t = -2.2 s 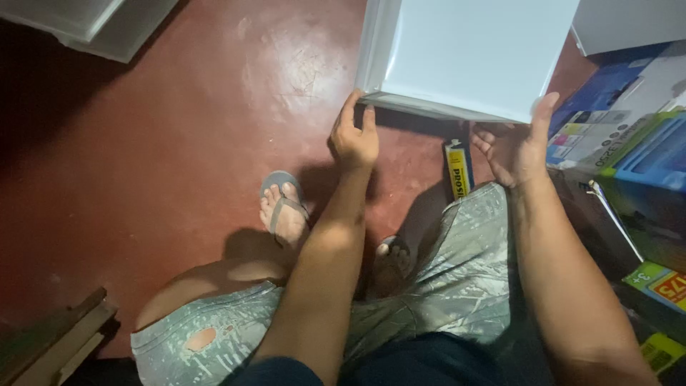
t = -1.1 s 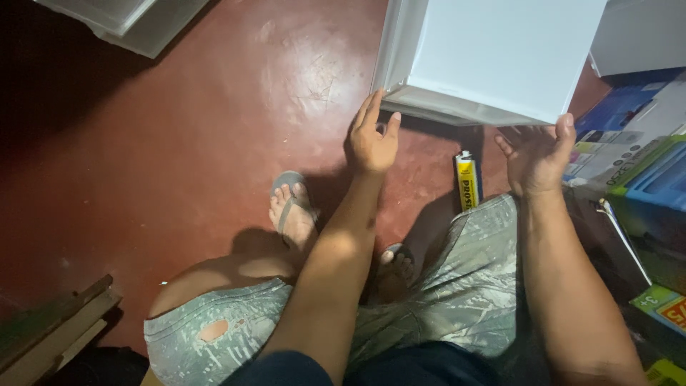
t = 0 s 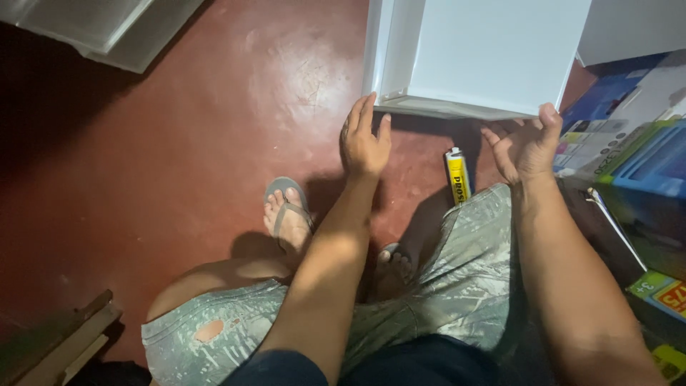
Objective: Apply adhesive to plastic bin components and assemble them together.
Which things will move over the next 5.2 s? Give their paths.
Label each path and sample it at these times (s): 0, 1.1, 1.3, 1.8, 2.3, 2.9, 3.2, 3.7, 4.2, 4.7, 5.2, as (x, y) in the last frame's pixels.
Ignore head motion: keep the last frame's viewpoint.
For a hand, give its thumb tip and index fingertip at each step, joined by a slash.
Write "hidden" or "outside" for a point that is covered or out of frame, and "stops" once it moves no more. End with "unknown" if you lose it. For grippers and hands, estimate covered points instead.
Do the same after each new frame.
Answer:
white plastic bin: (493, 51) (550, 58) (571, 61) (542, 59) (540, 24) stops
white plastic bin: (377, 51) (406, 50) (410, 51) (425, 43) (393, 49) stops
blue caulking gun with adhesive tube: (459, 180) (459, 180) (459, 180) (459, 180) (499, 161) (511, 200) (589, 80) outside outside outside outside
left hand: (386, 117)/(372, 92) (376, 109)/(363, 105) (364, 114)/(353, 109) (380, 106)/(364, 95) (364, 111)/(347, 85) (470, 58)/(480, 9) outside outside outside outside outside
right hand: (548, 110)/(516, 91) (596, 131)/(557, 111) (615, 143)/(565, 115) (591, 152)/(527, 134) (497, 172)/(509, 154) (498, 221)/(519, 209) (544, 123)/(586, 107) (491, 125)/(478, 58) (554, 27)/(519, 53) (567, 35)/(535, 55) outside

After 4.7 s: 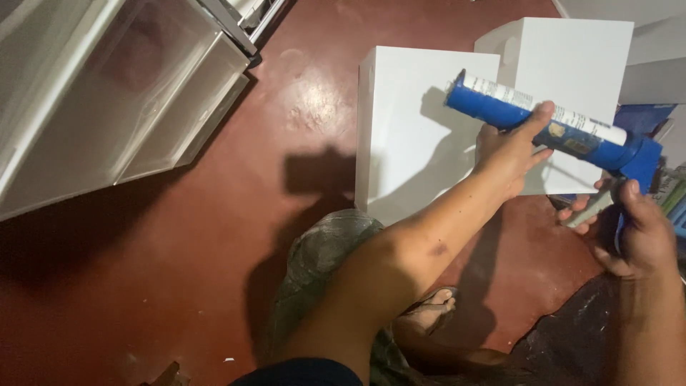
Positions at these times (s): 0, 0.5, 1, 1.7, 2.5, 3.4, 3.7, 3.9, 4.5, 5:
blue caulking gun with adhesive tube: (563, 129) (550, 86) (552, 104) (544, 83) (541, 77) (603, 126) (604, 144) (603, 157) (573, 111) (635, 197)
left hand: (550, 106)/(529, 111) (529, 64)/(530, 72) (537, 82)/(535, 88) (531, 62)/(526, 70) (532, 58)/(529, 62) (597, 116)/(582, 117) (626, 152)/(594, 145) (606, 150)/(576, 146) (495, 120)/(546, 139) (583, 165)/(573, 165)
right hand: (630, 188)/(595, 195) (624, 135)/(616, 140) (631, 144)/(595, 148) (628, 122)/(598, 141) (633, 116)/(606, 154) (657, 190)/(617, 197) (604, 232)/(583, 235) (613, 231)/(590, 242) (586, 167)/(635, 154) (660, 287)/(632, 294)

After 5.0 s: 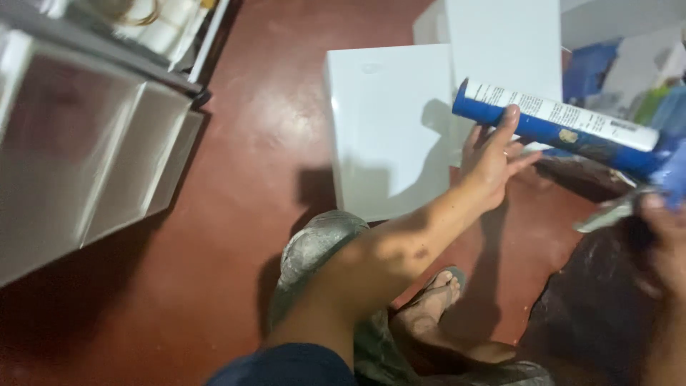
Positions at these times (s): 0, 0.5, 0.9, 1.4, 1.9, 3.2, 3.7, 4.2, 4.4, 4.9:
white plastic bin: (502, 54) (502, 54) (502, 54) (502, 54) (619, 88) (620, 109) (539, 104) (583, 107) (643, 99) (614, 152)
blue caulking gun with adhesive tube: (568, 129) (565, 189) (538, 231) (517, 238) (534, 218) stops
left hand: (512, 111)/(510, 110) (599, 182)/(566, 165) (590, 242)/(565, 230) (558, 176)/(527, 168) (537, 151)/(511, 135) (522, 154)/(490, 141) (460, 160)/(444, 162) (443, 160)/(443, 155) (431, 158)/(435, 154) (419, 161)/(419, 160)
right hand: (644, 200)/(620, 215) (534, 227)/(522, 226) (492, 269)/(487, 270) (516, 249)/(513, 253) (585, 139)/(582, 133) (586, 156)/(575, 167) unknown

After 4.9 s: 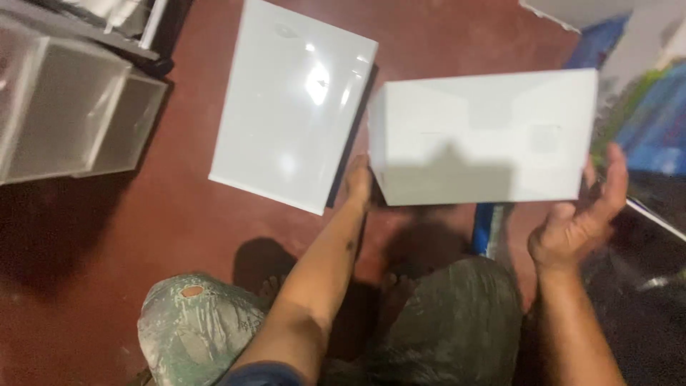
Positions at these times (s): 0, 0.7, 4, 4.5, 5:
white plastic bin: (485, 137) (462, 135) (202, 160) (209, 142) (216, 141)
left hand: (364, 156)/(370, 156) (366, 155)/(376, 163) (161, 201)/(130, 191) (176, 203)/(151, 189) (195, 206)/(159, 193)
right hand: (568, 204)/(609, 160) (534, 164)/(552, 136) unknown

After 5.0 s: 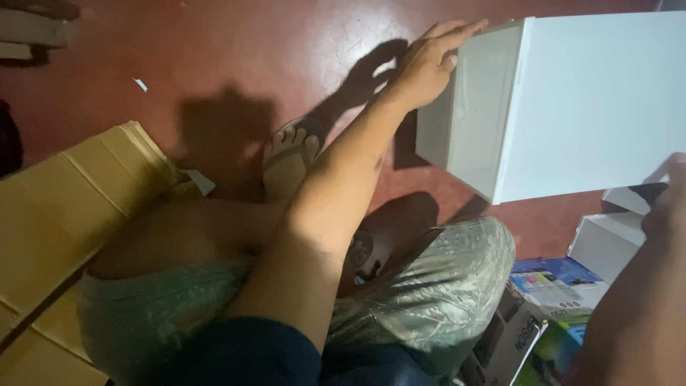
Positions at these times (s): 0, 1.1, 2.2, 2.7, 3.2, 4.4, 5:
white plastic bin: (590, 107) (586, 127) (589, 131) (589, 133) (592, 132) (599, 137) (597, 140)
left hand: (454, 59)/(482, 18) (441, 67)/(466, 31) (452, 64)/(477, 33) (449, 65)/(476, 37) (451, 71)/(477, 35) (471, 58)/(486, 32) (474, 55)/(486, 39)

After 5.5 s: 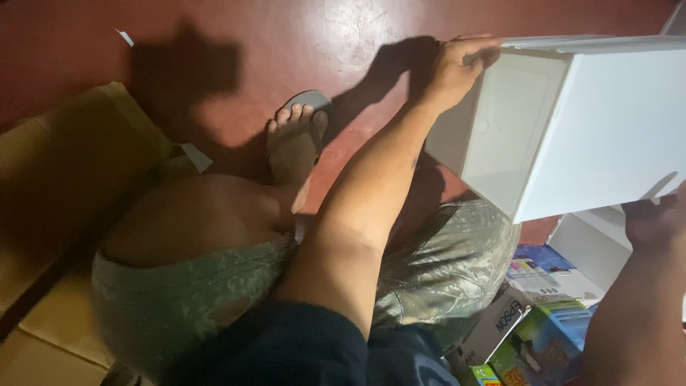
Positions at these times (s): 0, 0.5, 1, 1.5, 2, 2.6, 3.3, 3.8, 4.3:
white plastic bin: (600, 131) (602, 130) (599, 135) (604, 136) (602, 104) (603, 80) (596, 83) (596, 76) (599, 69)
white plastic bin: (448, 139) (448, 139) (448, 139) (448, 139) (458, 84) (471, 45) (462, 42) (470, 32) (466, 32)
left hand: (483, 61)/(500, 43) (484, 61)/(496, 43) (466, 70)/(487, 46) (446, 138)/(439, 98) (452, 180)/(448, 108) (465, 157)/(456, 121) (459, 146)/(448, 102) (456, 144)/(452, 99) (463, 139)/(455, 100)
right hand: (681, 177)/(663, 163) (557, 190)/(637, 159) (509, 159)/(549, 109) (517, 151)/(559, 107) (565, 86)/(638, 21) outside outside outside outside

